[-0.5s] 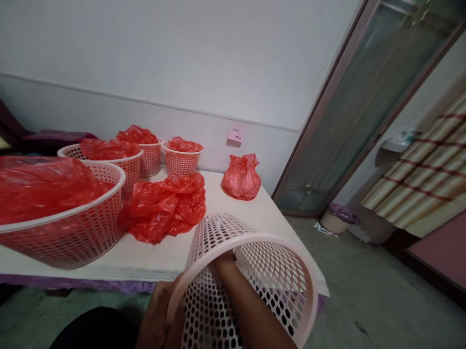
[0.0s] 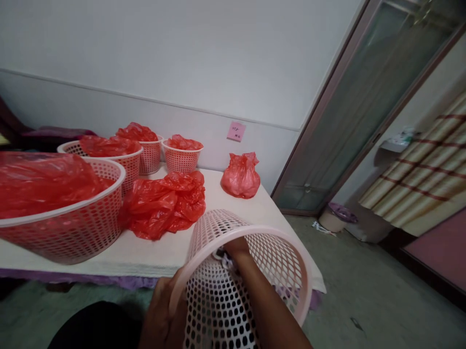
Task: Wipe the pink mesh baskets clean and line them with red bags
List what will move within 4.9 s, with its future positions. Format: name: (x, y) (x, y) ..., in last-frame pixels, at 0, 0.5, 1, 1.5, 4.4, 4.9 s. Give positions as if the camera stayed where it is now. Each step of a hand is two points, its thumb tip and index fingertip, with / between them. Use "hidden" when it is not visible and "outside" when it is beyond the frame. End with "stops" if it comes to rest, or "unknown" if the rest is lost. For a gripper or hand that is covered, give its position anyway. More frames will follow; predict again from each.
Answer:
pink mesh basket: (237, 281) (237, 279) (245, 282) (239, 273) (247, 264) (255, 283)
brown and white cleaning cloth: (224, 258) (229, 253) (223, 275) (200, 290) hidden (243, 257)
left hand: (183, 290)/(189, 271) (185, 287)/(188, 273) (192, 288)/(196, 269) (186, 275)/(187, 267) (198, 275)/(195, 263) (206, 290)/(214, 276)
right hand: (220, 236)/(223, 231) (203, 255)/(200, 246) (211, 265)/(202, 256) (209, 325)/(195, 317) unknown

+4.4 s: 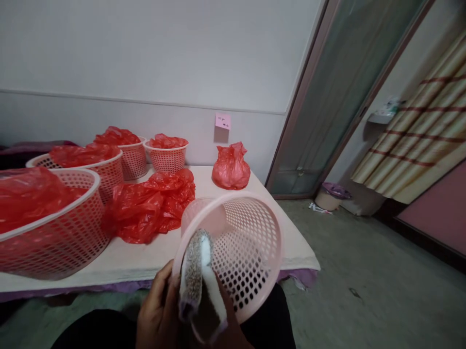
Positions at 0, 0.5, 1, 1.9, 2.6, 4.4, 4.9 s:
pink mesh basket: (228, 255) (234, 273) (228, 264) (227, 264) (236, 265) hidden (188, 258)
brown and white cleaning cloth: hidden (232, 248) (210, 297) (192, 281) (203, 283) (196, 274) (174, 298)
left hand: (175, 273)/(176, 261) (184, 287)/(192, 271) (176, 265)/(181, 250) (172, 273)/(176, 262) (193, 260)/(197, 252) unknown

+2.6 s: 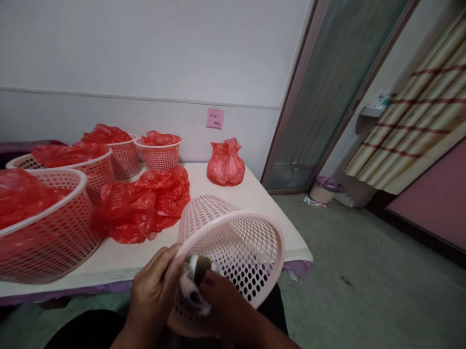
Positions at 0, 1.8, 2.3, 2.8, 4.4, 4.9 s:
pink mesh basket: (224, 262) hidden (179, 257) (165, 271) hidden hidden
brown and white cleaning cloth: (195, 281) (185, 273) (165, 297) hidden (199, 250) (206, 261)
right hand: (194, 309)/(191, 304) (157, 329)/(171, 276) (175, 315)/(171, 307) unknown

